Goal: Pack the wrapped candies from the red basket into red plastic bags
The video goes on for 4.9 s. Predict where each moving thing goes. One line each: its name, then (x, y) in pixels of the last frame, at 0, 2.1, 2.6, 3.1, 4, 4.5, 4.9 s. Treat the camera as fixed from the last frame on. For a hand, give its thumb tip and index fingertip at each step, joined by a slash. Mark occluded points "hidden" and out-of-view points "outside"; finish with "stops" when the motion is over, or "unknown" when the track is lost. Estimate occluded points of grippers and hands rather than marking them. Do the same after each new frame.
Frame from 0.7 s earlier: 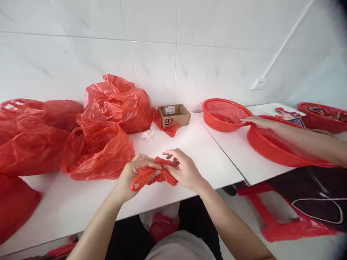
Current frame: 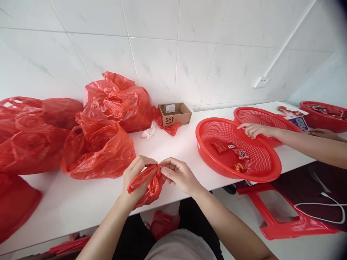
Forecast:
small red plastic bag: hidden hidden hidden hidden (33, 133) (114, 184) (112, 193)
right hand: (162, 169)/(159, 168) (171, 185)/(173, 187) (171, 183)/(172, 186) (178, 189)/(174, 194) (163, 188)/(160, 191) (134, 194)/(131, 176) (148, 187)/(148, 188)

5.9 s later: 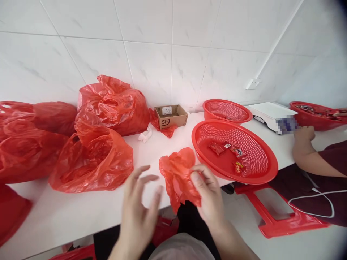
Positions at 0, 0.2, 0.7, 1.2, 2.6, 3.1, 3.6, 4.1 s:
small red plastic bag: (179, 177) (174, 178) (165, 176) (149, 192) (170, 187) (168, 181) (169, 181) (166, 176)
red and gold candy packets with white label: (219, 147) (219, 147) (219, 147) (219, 147) hidden (209, 136) (172, 179) (171, 175)
left hand: (154, 186)/(154, 178) (160, 185)/(163, 179) (140, 177)/(135, 173) (135, 195)/(131, 183) (143, 185)/(136, 167) (139, 178)/(135, 165) (145, 178)/(140, 165) (143, 179)/(135, 163)
right hand: (195, 173)/(192, 175) (185, 179)/(182, 181) (197, 174)/(199, 161) (171, 175)/(172, 179) (205, 146)/(203, 138) (211, 136)/(204, 130) (171, 180)/(167, 173) (201, 151)/(194, 144)

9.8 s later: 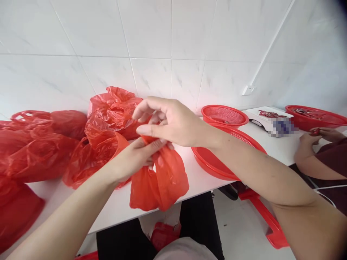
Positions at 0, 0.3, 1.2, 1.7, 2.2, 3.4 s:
small red plastic bag: (159, 179) (154, 169) (170, 159) (170, 179) (168, 173) (162, 177)
left hand: (167, 139)/(167, 148) (156, 131)/(158, 145) (149, 167)/(151, 171) (167, 146)/(169, 151) (169, 149)/(166, 158) (162, 160)/(163, 153)
right hand: (142, 131)/(141, 125) (161, 139)/(161, 134) (176, 125)/(180, 133) (159, 136)/(164, 140) (160, 138)/(160, 143) (165, 157)/(166, 157)

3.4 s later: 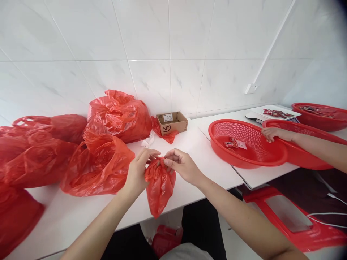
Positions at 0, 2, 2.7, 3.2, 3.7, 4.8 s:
small red plastic bag: hidden hidden hidden (116, 205) (157, 182) (165, 188)
crumpled bunch of red plastic bags: hidden (101, 158) (79, 156) hidden hidden (100, 146)
left hand: (160, 166)/(160, 159) (101, 172)/(101, 166) (50, 141)/(57, 151) unknown
right hand: (163, 163)/(164, 162) (174, 187)/(174, 190) (105, 193)/(106, 174) (123, 171)/(113, 172) (150, 169)/(151, 170) (177, 167)/(170, 165)

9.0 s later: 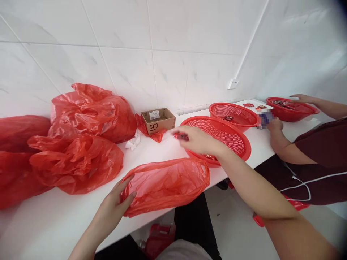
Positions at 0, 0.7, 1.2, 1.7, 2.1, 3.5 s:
red, white and black candy packet: (182, 136) (160, 176) stops
red and gold wrapped candy: hidden (208, 153) (188, 135) (161, 193) stops
left hand: (136, 189)/(135, 174) (141, 191)/(140, 172) (138, 190)/(133, 173) (143, 189)/(136, 171) (141, 195)/(137, 174) (147, 202)/(134, 176)
right hand: (182, 145)/(171, 141) (213, 157)/(206, 151) (196, 134)/(193, 135) (168, 176)/(159, 176) (207, 155)/(200, 148) (196, 138)/(192, 131)

